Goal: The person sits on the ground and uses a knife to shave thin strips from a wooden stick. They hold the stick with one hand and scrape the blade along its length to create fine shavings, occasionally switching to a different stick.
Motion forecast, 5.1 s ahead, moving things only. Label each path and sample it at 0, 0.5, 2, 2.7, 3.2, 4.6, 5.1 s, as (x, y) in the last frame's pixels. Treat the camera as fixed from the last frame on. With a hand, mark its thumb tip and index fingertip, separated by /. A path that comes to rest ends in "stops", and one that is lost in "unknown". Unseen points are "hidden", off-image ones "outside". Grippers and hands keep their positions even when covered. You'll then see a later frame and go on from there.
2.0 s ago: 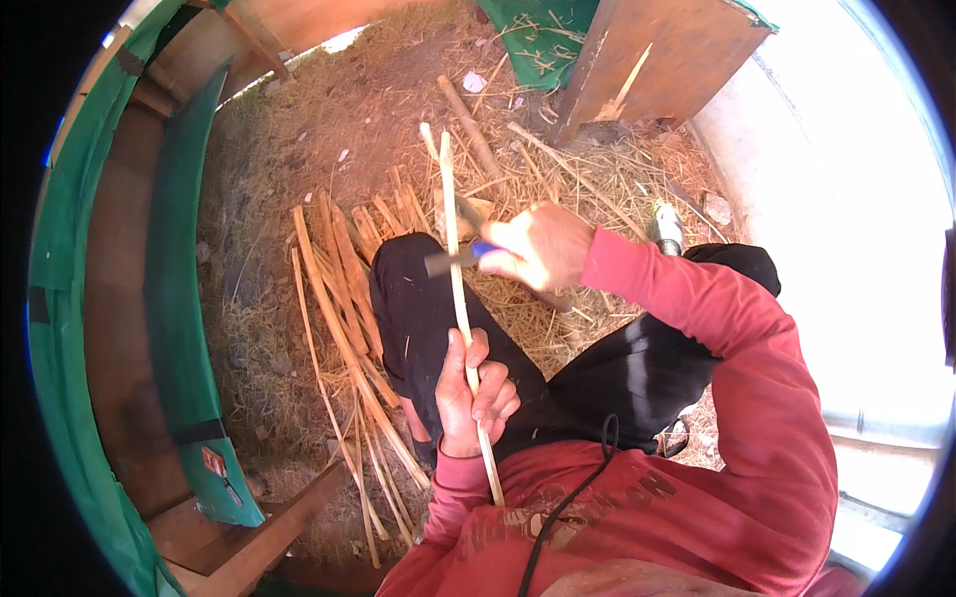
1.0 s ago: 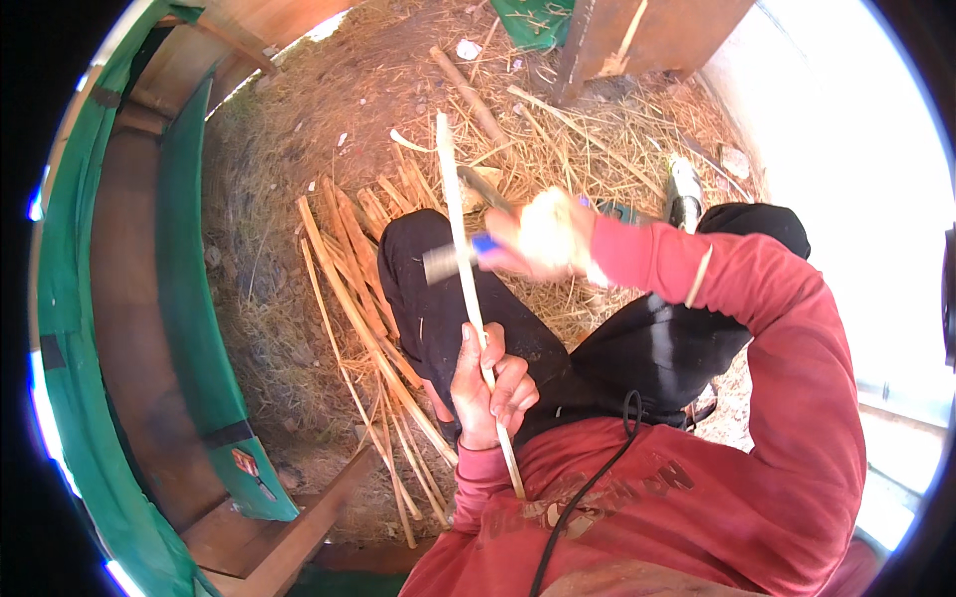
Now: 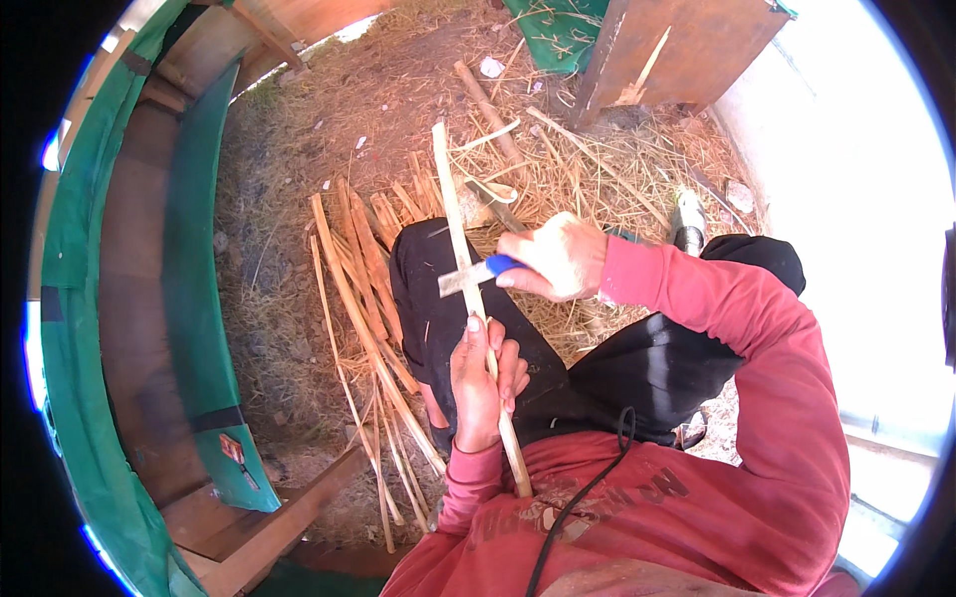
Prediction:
pale flat wooden stick: (474, 306) (480, 302) (484, 316) (484, 318) (491, 300) (463, 299) (453, 307)
blue-handled knife: (497, 266) (500, 187) (510, 180) (511, 181) (491, 219) (489, 277) (556, 104)
left hand: (464, 318)/(496, 347) (467, 327)/(497, 361) (467, 328)/(487, 356) (471, 324)/(496, 347) (491, 326)/(517, 353) (458, 327)/(490, 354) (442, 325)/(480, 341)
right hand: (510, 283)/(518, 257) (508, 208)/(511, 186) (513, 192)/(523, 196) (504, 193)/(520, 190) (499, 229)/(508, 206) (492, 299)/(507, 257) (559, 116)/(572, 121)

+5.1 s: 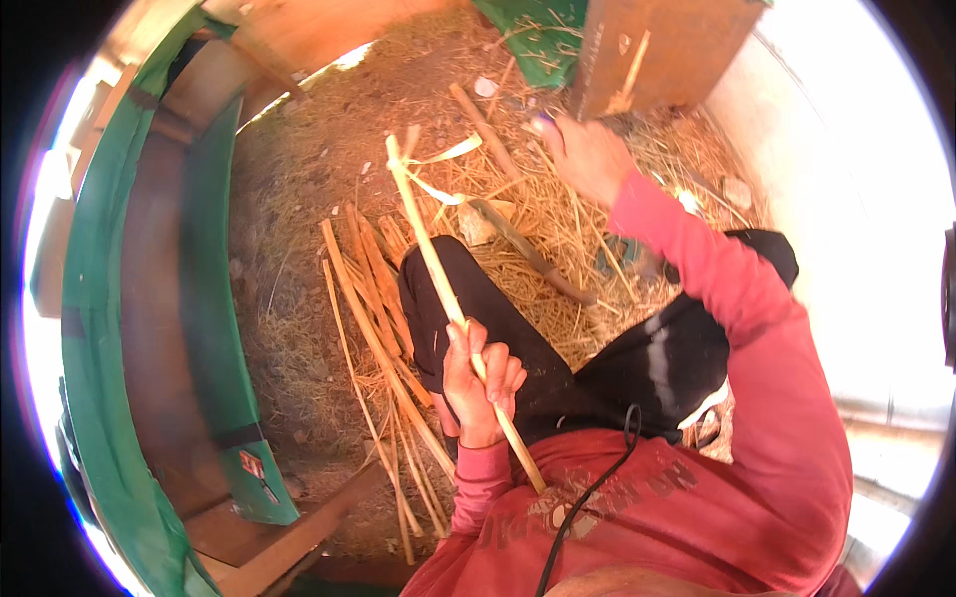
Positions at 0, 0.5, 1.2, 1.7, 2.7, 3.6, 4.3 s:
pale flat wooden stick: (454, 313) (464, 302) (471, 292) (473, 300) (480, 300) (469, 298) (449, 299)
blue-handled knife: (544, 119) (495, 237) (489, 253) (481, 264) (499, 270) (494, 273) (536, 182)
left hand: (445, 330)/(480, 343) (450, 315)/(499, 313) (464, 317)/(487, 365) (462, 320)/(489, 364) (466, 312)/(496, 352) (461, 313)/(472, 359) (441, 309)/(480, 299)
right hand: (546, 131)/(561, 134) (498, 253)/(507, 229) (493, 265)/(500, 235) (487, 281)/(507, 249) (499, 285)/(512, 258) (498, 289)/(509, 260) (537, 194)/(554, 192)

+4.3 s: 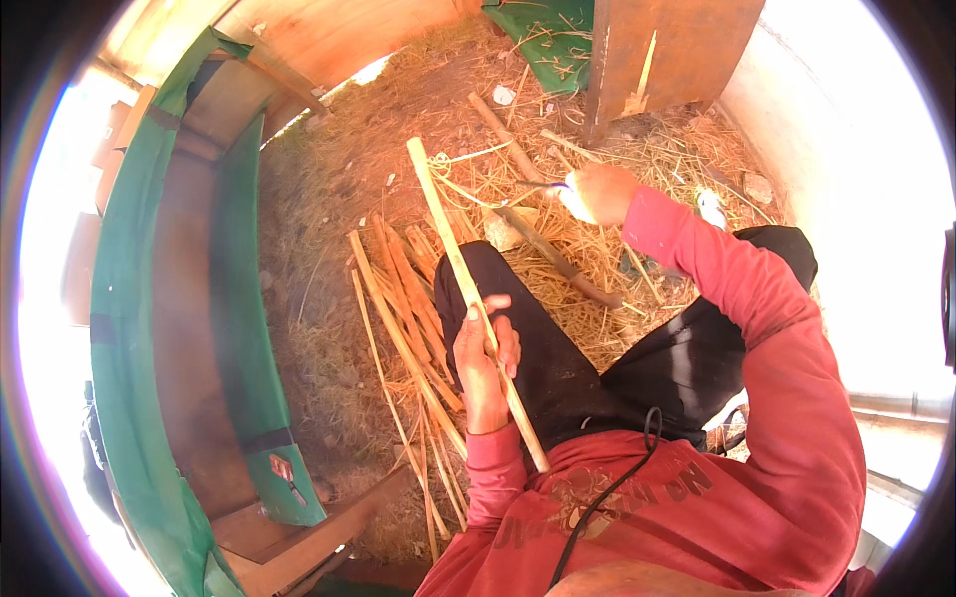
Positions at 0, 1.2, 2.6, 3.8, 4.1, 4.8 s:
pale flat wooden stick: (474, 301) (457, 243) (485, 331) (488, 293) (493, 301) (487, 284)
blue-handled knife: (557, 187) (534, 169) (519, 286) (505, 290) (504, 275) (511, 283)
left hand: (466, 311)/(504, 302) (465, 265)/(482, 248) (474, 337)/(508, 328) (498, 322)/(511, 309) (507, 317)/(493, 294) (501, 316)/(485, 301)
right hand: (558, 199)/(575, 196) (533, 191)/(550, 175) (528, 304)/(530, 274) (513, 309)/(521, 277) (512, 288)/(527, 263) (522, 300)/(528, 269)

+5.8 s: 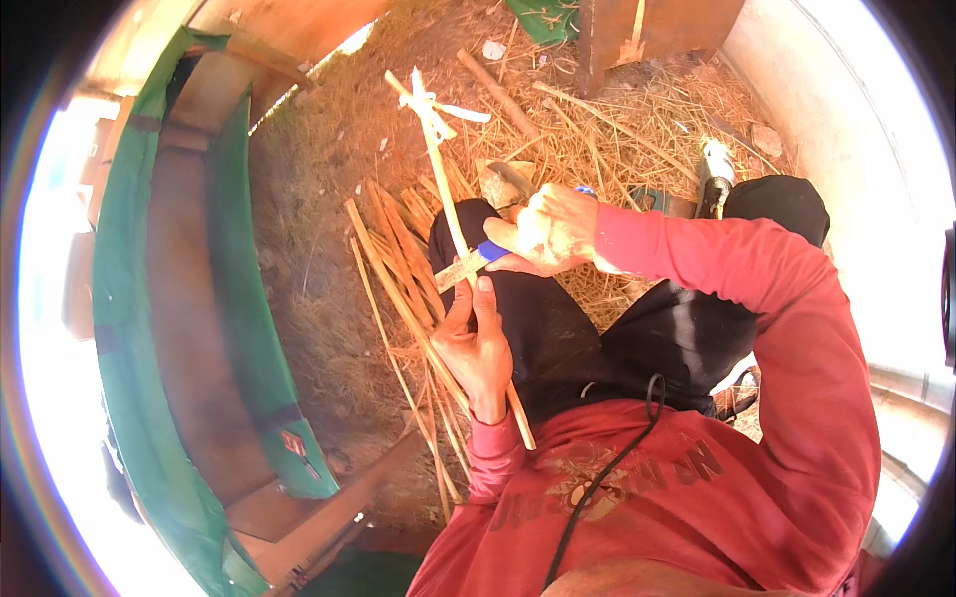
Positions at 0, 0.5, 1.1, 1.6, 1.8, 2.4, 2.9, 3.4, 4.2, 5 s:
pale flat wooden stick: (465, 257) (458, 243) (458, 256) (465, 241) (464, 244) (466, 254) (449, 251) (499, 254) (493, 252) (485, 271)
blue-handled knife: (490, 252) (518, 94) (510, 106) (490, 226) (498, 215) (571, 138) (514, 194) (564, 33) (592, 25) (505, 107)
left hand: (482, 286)/(478, 274) (469, 261)/(463, 243) (479, 282)/(466, 261) (474, 268)/(480, 251) (481, 267)/(472, 246) (456, 279)/(481, 253) (446, 276)/(480, 255) (485, 307)/(535, 305) (482, 296)/(522, 309) (472, 288)/(509, 294)
right hand: (499, 269)/(510, 236) (523, 118)/(545, 120) (506, 140)/(508, 137) (493, 245)/(519, 219) (487, 232)/(509, 205) (542, 149)/(575, 151) (499, 218)/(518, 193) (543, 47)/(568, 63) (555, 65)/(573, 74) (498, 141)/(519, 127)

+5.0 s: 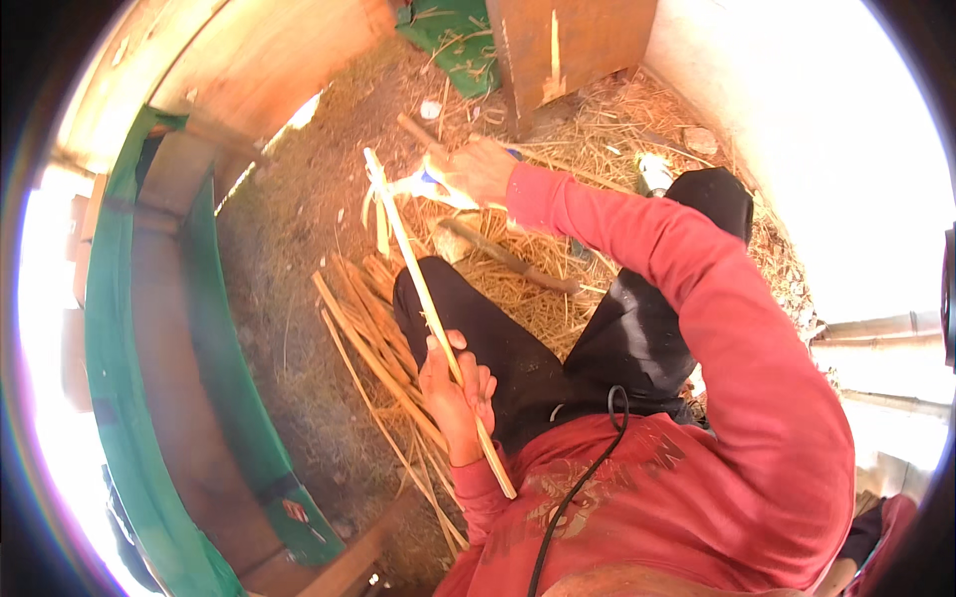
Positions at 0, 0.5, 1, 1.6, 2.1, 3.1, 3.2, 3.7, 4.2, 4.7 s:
pale flat wooden stick: (435, 324) (419, 323) (436, 319) (417, 288) (407, 235) (388, 225) (387, 226) (390, 234) (382, 238) (383, 238)
blue-handled knife: (429, 176) (389, 283) (439, 128) (521, 312) (547, 304) stops
long machete with wooden handle: (506, 258) (506, 258) (506, 258) (506, 258) (506, 258) (465, 216) (461, 218) (442, 231) (460, 252) (467, 261)
left hand: (426, 341)/(460, 340) (408, 337)/(439, 326) (420, 345)/(463, 331) (409, 287)/(422, 271) (409, 226)/(430, 231) (374, 198)/(375, 194) (365, 196)/(369, 192) (314, 217)/(351, 224) (315, 226)/(345, 233) (314, 231)/(342, 234)
right hand: (434, 205)/(452, 188) (440, 272)/(447, 258) (458, 131)/(481, 147) (532, 312)/(539, 303) (545, 284)/(542, 261) (520, 288)/(537, 293) (516, 290)/(533, 296) (496, 281)/(515, 290) (504, 292)/(523, 306) (502, 302)/(521, 309)

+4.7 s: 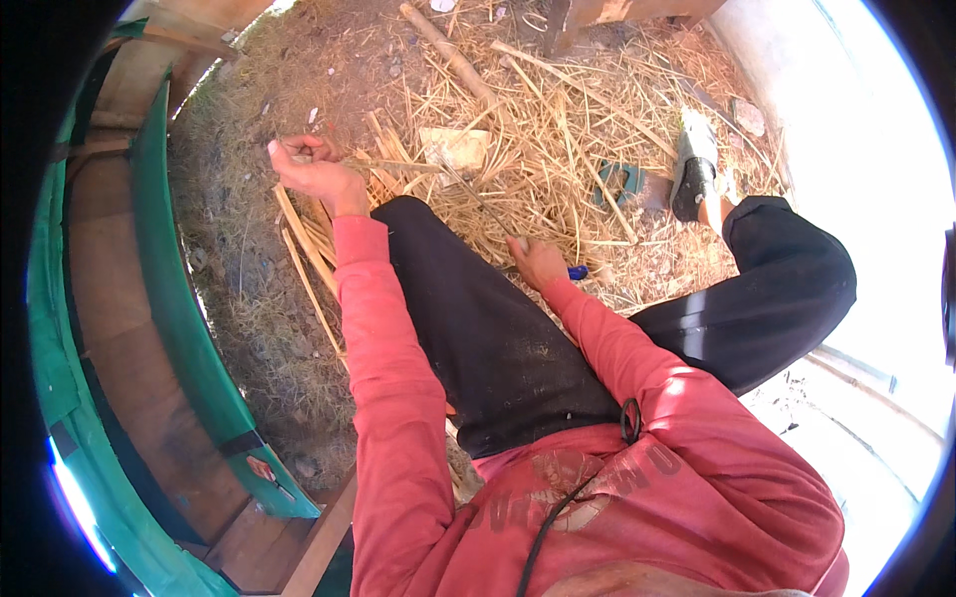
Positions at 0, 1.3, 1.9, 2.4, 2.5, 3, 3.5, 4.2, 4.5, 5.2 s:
pale flat wooden stick: (367, 163) (368, 165) (378, 130) (379, 129) (380, 129) (371, 152) (365, 159) (351, 171) (351, 191) (353, 196)
long machete with wooden handle: (485, 209) (489, 184) (455, 186) (457, 132) (486, 196) (466, 149) (478, 200) (483, 191) (443, 151) (482, 190)
left hand: (269, 154)/(309, 156) (257, 173)/(295, 152) (279, 118)/(312, 124) (302, 102)/(336, 111) (300, 107)/(335, 115) (279, 142)/(313, 144) (264, 156)/(303, 154) (263, 189)/(291, 187) (270, 217)/(296, 217) (274, 223)/(302, 223)
right hand: (505, 245)/(523, 253) (505, 223)/(514, 237) (485, 227)/(499, 235) (496, 215)/(508, 217) (507, 230)/(522, 235) (496, 210)/(505, 227) (505, 239)/(521, 248) (502, 232)/(517, 241) (491, 217)/(504, 224) (510, 222)/(527, 236)

